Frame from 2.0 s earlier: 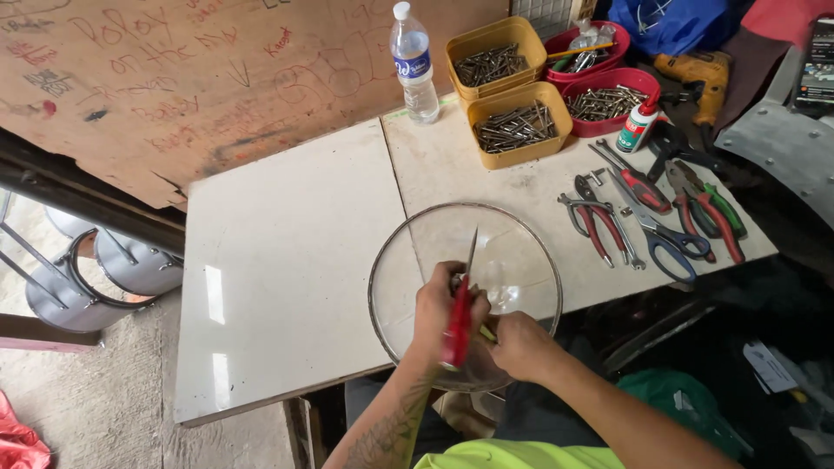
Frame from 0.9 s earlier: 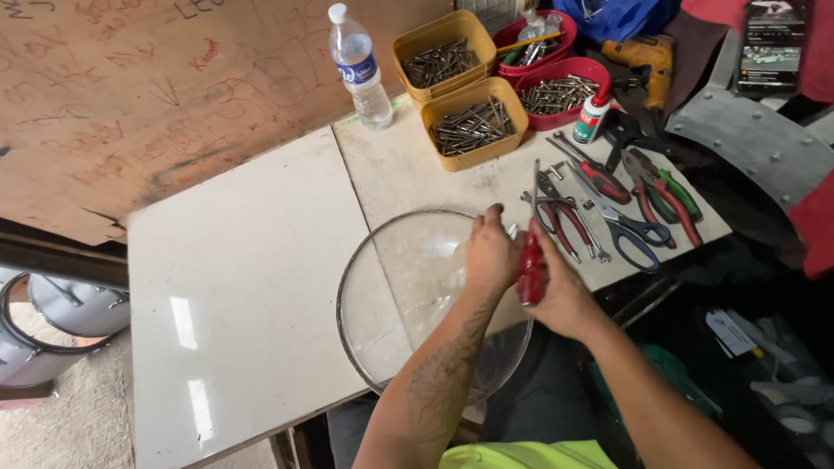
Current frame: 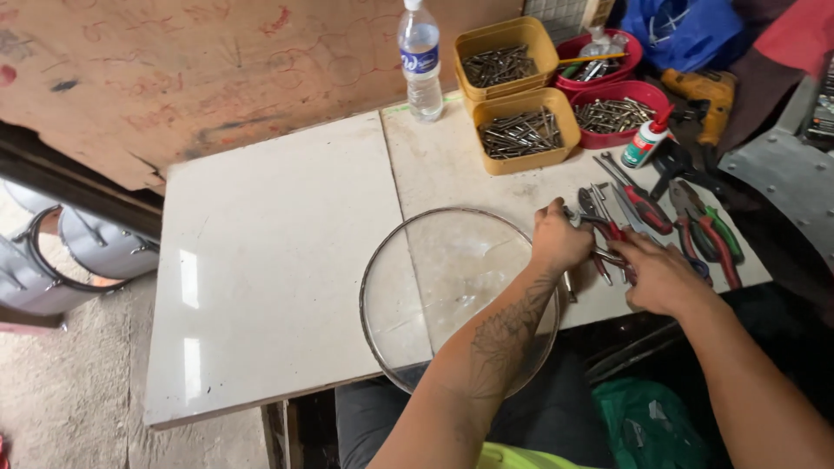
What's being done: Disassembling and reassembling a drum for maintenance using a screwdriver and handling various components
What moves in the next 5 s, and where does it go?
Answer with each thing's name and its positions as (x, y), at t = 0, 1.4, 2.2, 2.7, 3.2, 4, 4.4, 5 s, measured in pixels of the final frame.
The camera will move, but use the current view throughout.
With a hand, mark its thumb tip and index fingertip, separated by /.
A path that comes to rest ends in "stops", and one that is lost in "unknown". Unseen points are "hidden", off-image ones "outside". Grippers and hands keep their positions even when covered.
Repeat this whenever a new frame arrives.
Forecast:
clear plastic drumhead film: (459, 302) (454, 298) (415, 329) (398, 305) (380, 269) (381, 266) (402, 254) (403, 255)
silver metal hoop: (459, 302) (454, 298) (415, 329) (398, 305) (380, 269) (381, 266) (402, 254) (403, 255)
thin dark metal ring: (459, 302) (454, 298) (415, 329) (398, 305) (380, 269) (381, 266) (402, 254) (403, 255)
left hand: (583, 228)/(558, 203) (370, 350)/(356, 338) (311, 349)/(308, 337) (279, 330)/(284, 321) (277, 323)/(283, 317) (296, 333)/(301, 332) (325, 317)/(326, 317) (343, 331)/(338, 328)
right hand: (640, 296)/(611, 242) (539, 342)/(540, 344) (506, 266)/(493, 271) (500, 260)/(487, 263) (481, 290)/(470, 280) (448, 304)/(446, 298) stops

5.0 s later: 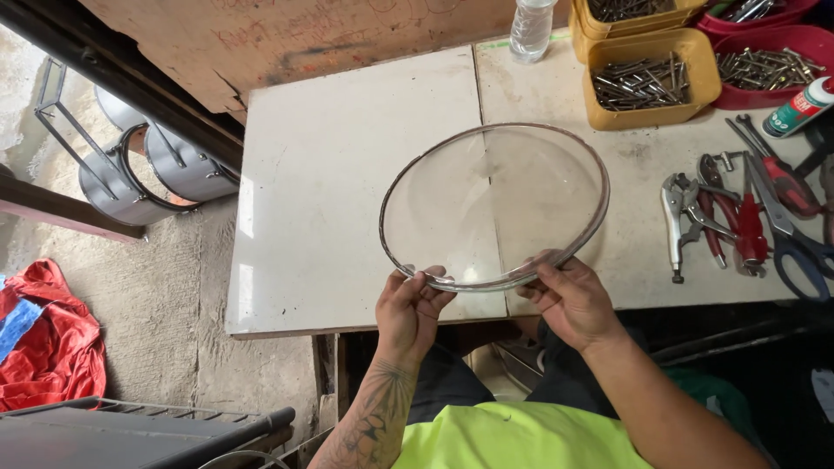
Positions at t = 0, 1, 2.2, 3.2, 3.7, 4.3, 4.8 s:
clear plastic drumhead film: (495, 206) (497, 217) (522, 198) (523, 204) (520, 207) (494, 230) (481, 244)
silver metal hoop: (495, 206) (498, 217) (523, 199) (525, 204) (523, 209) (501, 235) (487, 246)
thin dark metal ring: (495, 206) (497, 217) (522, 198) (523, 204) (520, 207) (494, 230) (481, 244)
left hand: (419, 276)/(413, 272) (431, 274)/(424, 278) (417, 243)/(427, 246) (439, 254)/(435, 254) (432, 257)/(428, 257) (377, 257)/(389, 254) (359, 256)/(370, 251)
right hand: (540, 267)/(537, 258) (533, 280)/(526, 267) (575, 260)/(570, 242) (527, 291)/(531, 270) (527, 296)/(524, 279) (582, 272)/(575, 262) (587, 255)/(581, 259)

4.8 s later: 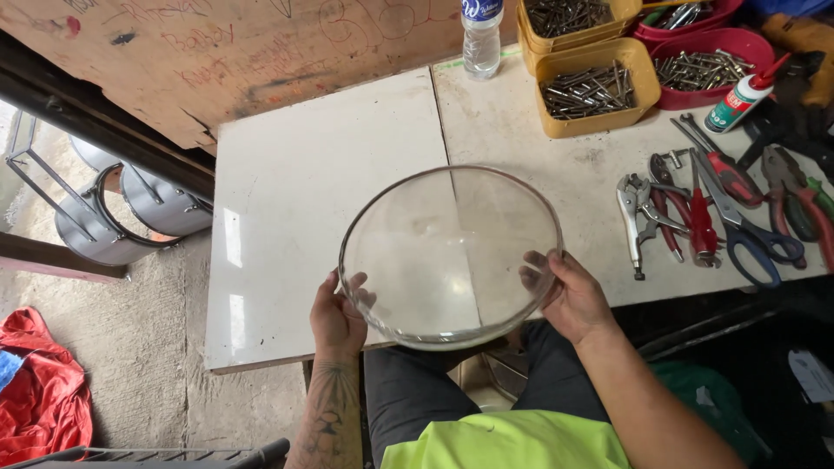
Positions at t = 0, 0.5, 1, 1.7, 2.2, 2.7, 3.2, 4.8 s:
clear plastic drumhead film: (451, 255) (450, 237) (443, 240) (438, 244) (462, 273) (456, 232) (425, 202) hidden
silver metal hoop: (451, 258) (450, 241) (444, 239) stops
thin dark metal ring: (451, 255) (450, 237) (443, 240) (438, 244) (462, 273) (456, 232) (425, 202) (191, 172)
left hand: (333, 278)/(344, 272) (385, 294)/(379, 294) (362, 288)/(370, 292) (351, 297)/(352, 294) (348, 291)/(352, 283) (355, 277)/(338, 259) (480, 284)/(478, 277) (258, 240)/(254, 239)
right hand: (553, 257)/(548, 262) (509, 292)/(506, 284) (540, 259)/(527, 263) (530, 269)/(515, 263) (550, 265)/(543, 260) (570, 253)/(565, 238) (497, 266)/(490, 250) unknown

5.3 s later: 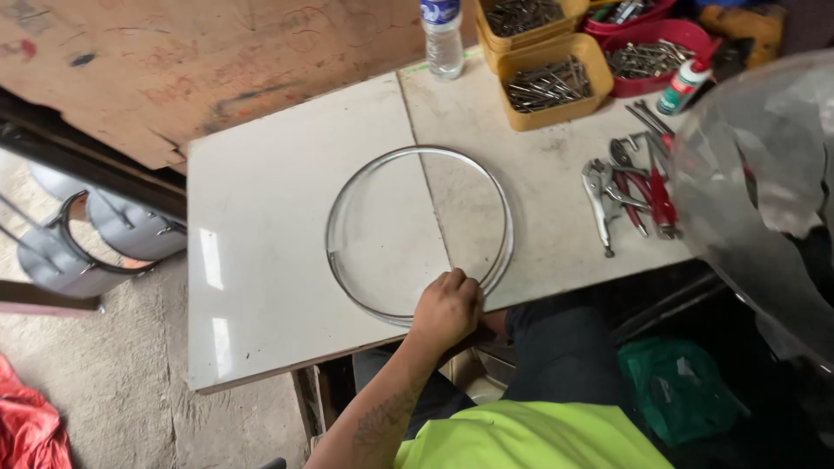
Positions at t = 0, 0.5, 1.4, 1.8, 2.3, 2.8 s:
silver metal hoop: (421, 237) (421, 237) (421, 237) (421, 237) (421, 237) (408, 264)
thin dark metal ring: (417, 232) (416, 230) (419, 225) (416, 230) (416, 237) (403, 260)
left hand: (478, 294)/(471, 293) (477, 307)/(466, 297) (437, 325)/(427, 308) (466, 328)/(454, 300) (463, 341)/(455, 311) (455, 357)/(440, 332)

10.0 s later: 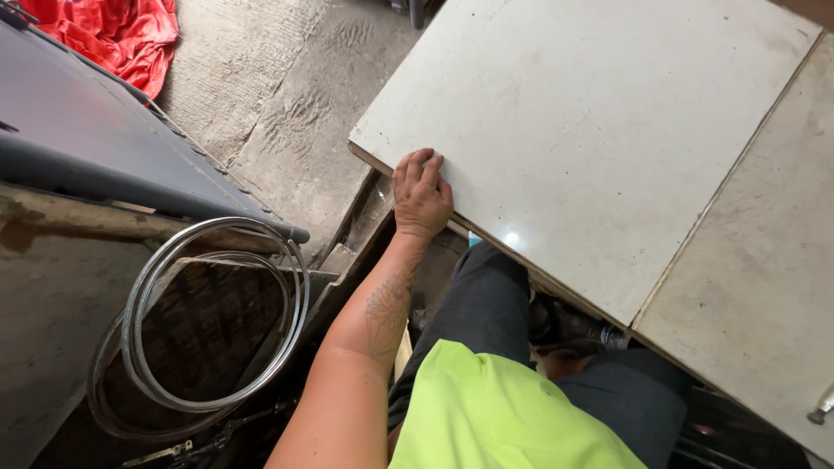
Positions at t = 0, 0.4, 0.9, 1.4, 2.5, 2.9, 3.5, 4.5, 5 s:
left hand: (437, 179)/(441, 159) (436, 181)/(439, 160) (542, 200)/(543, 179) (529, 194)/(529, 179) (534, 190)/(524, 177) (530, 194)/(512, 174) (525, 189)/(511, 168) (543, 187)/(521, 164) (502, 188)/(494, 149)

